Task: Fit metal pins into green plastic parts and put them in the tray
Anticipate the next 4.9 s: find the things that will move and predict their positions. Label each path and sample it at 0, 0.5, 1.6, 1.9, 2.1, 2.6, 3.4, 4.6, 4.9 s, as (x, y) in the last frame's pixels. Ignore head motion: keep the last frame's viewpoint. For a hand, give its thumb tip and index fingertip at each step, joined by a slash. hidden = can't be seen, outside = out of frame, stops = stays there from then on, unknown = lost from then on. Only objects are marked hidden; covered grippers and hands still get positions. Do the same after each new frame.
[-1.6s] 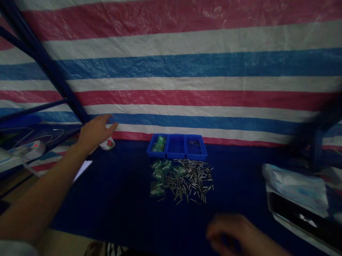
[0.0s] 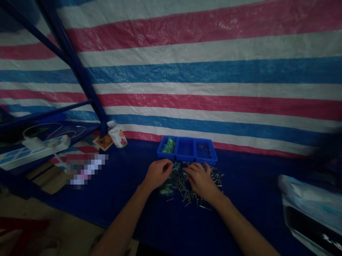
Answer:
green plastic part: hidden (183, 169) (181, 168) (180, 169) (180, 168) (176, 168) (171, 158) hidden hidden
green plastic part: hidden hidden hidden hidden hidden hidden hidden (165, 161) (179, 167)
left hand: (172, 164)/(174, 167) (183, 175)/(182, 169) (179, 169)/(181, 169) (181, 172)/(181, 173) (181, 171)/(180, 172) (181, 172)/(180, 172) (174, 159)/(172, 164) (168, 163)/(167, 158) (179, 168)/(183, 165)
right hand: (190, 175)/(182, 170) (187, 168)/(182, 166) (180, 171)/(182, 172) (181, 172)/(182, 176) (181, 172)/(181, 174) (182, 171)/(182, 172) (184, 169)/(184, 173) (193, 167)/(191, 169) (184, 175)/(184, 162)

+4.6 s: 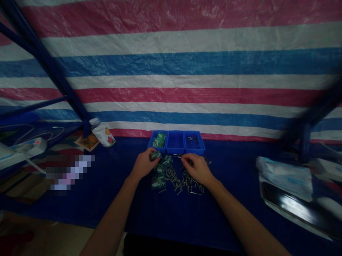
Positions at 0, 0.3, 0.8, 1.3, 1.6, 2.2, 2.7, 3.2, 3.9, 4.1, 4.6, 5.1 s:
green plastic part: (156, 156) (169, 160) (176, 157) (175, 159) (173, 158) (171, 159) hidden hidden hidden hidden hidden hidden
green plastic part: hidden hidden hidden hidden hidden hidden hidden (167, 158) (175, 159) stops
left hand: (159, 157)/(157, 152) (169, 160)/(173, 157) (171, 158)/(173, 154) (173, 161)/(174, 159) (173, 160)/(168, 154) (172, 161)/(170, 152) (152, 143)/(151, 141) (168, 159)/(162, 157) (175, 163)/(175, 157) (176, 162)/(175, 157) (175, 160)/(175, 152) (174, 159)/(175, 152)
right hand: (183, 158)/(181, 160) (174, 167)/(174, 154) (182, 160)/(178, 155) (178, 161)/(177, 155) (177, 161)/(177, 163) (177, 163)/(176, 162) (179, 161)/(177, 162) (182, 160)/(180, 161) (178, 162)/(176, 159) (178, 161)/(178, 164) stops

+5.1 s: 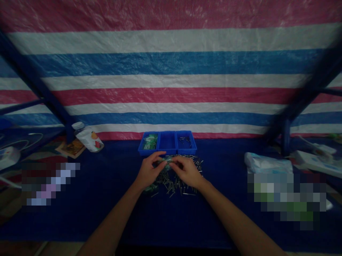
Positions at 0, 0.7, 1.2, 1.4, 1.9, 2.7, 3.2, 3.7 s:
metal pin: hidden (171, 157) (170, 162) (171, 161) (174, 157) (179, 152) (191, 143) hidden
left hand: (166, 162)/(166, 153) (149, 150)/(150, 146) (156, 162)/(159, 160) (160, 163)/(165, 161) (162, 163)/(164, 164) (159, 157)/(162, 155) (156, 154)/(160, 156) (153, 153)/(157, 154)
right hand: (170, 164)/(169, 167) (173, 161)/(170, 162) (173, 164)/(169, 164) (171, 167)/(168, 166) (172, 166)/(169, 164) (180, 152)/(179, 153) (192, 142)/(190, 143) (268, 205)/(278, 200)

